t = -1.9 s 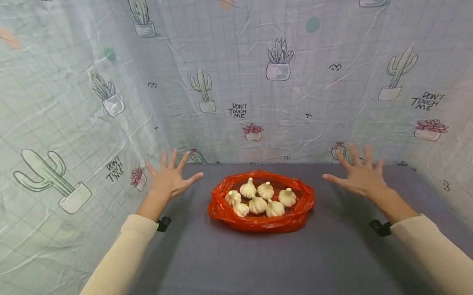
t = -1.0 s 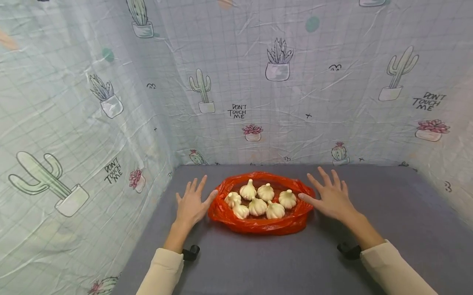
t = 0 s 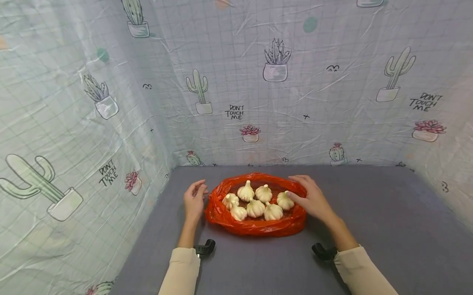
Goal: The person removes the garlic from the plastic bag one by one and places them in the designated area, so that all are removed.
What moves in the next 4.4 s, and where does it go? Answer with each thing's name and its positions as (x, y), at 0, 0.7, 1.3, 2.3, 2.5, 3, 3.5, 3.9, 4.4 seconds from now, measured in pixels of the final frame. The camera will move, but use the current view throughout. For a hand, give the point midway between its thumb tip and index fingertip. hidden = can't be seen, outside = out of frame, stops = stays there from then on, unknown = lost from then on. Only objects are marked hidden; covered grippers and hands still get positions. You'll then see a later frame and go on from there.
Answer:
white garlic bulb: (285, 201) (285, 201) (285, 201) (285, 200) (285, 200) (286, 197) (291, 191) (298, 188) (307, 184)
left hand: (203, 183) (212, 189) (214, 191) stops
right hand: (287, 187) (285, 187) (283, 195) (283, 201) (283, 201) (284, 198) (289, 193) (296, 188) (304, 185)

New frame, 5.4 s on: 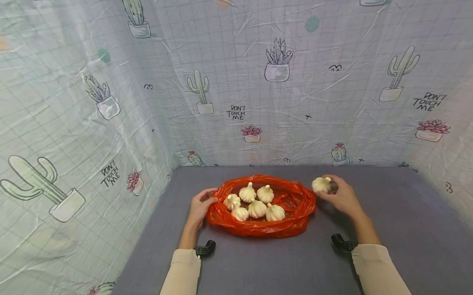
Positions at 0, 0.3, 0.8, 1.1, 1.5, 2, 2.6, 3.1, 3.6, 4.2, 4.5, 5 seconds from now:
right hand: (319, 185) (321, 186) (324, 188) (325, 188) (326, 189) (325, 189) (324, 188) (327, 182) (321, 175) (295, 183) (283, 193) (275, 206)

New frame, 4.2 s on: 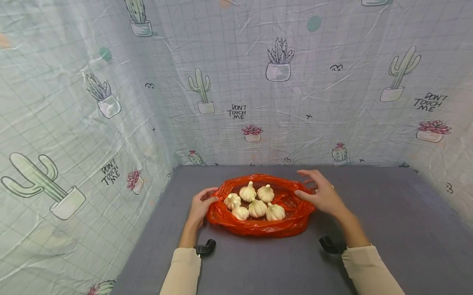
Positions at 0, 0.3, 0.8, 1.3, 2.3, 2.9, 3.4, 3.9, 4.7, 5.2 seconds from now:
white garlic bulb: (275, 212) (275, 212) (275, 212) (275, 212) (275, 211) (278, 204) (285, 197) (292, 192) (308, 183) (319, 179)
right hand: (295, 183) (284, 193) (275, 206) (274, 211) (273, 210) (276, 204) (282, 198) (289, 192) (306, 183) (318, 179)

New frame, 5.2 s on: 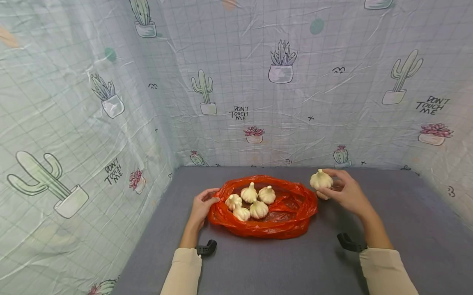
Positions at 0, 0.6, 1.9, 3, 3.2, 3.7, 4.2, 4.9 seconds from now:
white garlic bulb: (321, 181) (335, 180) (346, 186) stops
right hand: (320, 181) (333, 178) (347, 184) (346, 190) (346, 189) (345, 188) (345, 189) (349, 179)

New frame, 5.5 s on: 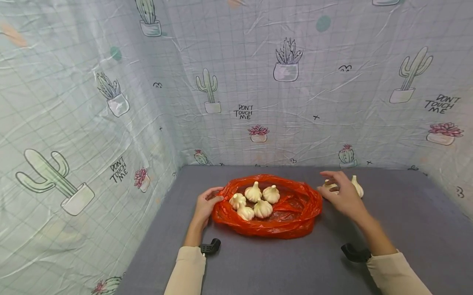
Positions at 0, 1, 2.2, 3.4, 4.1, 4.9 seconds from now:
white garlic bulb: (263, 209) (263, 209) (262, 209) (271, 203) (285, 192) (303, 182)
right hand: (318, 181) (266, 208) (261, 210) (270, 202) (285, 193) (303, 182)

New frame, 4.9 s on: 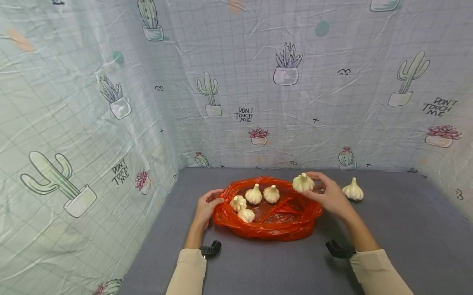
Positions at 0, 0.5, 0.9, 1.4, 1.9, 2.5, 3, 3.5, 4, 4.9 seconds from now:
white garlic bulb: (303, 184) (316, 179) (331, 174) (350, 173) (362, 176) (371, 183) (374, 189) (376, 194) stops
right hand: (303, 183) (317, 178) (333, 174) (351, 171) (362, 174) (373, 180) (376, 188) (379, 193) (379, 194) (382, 190)

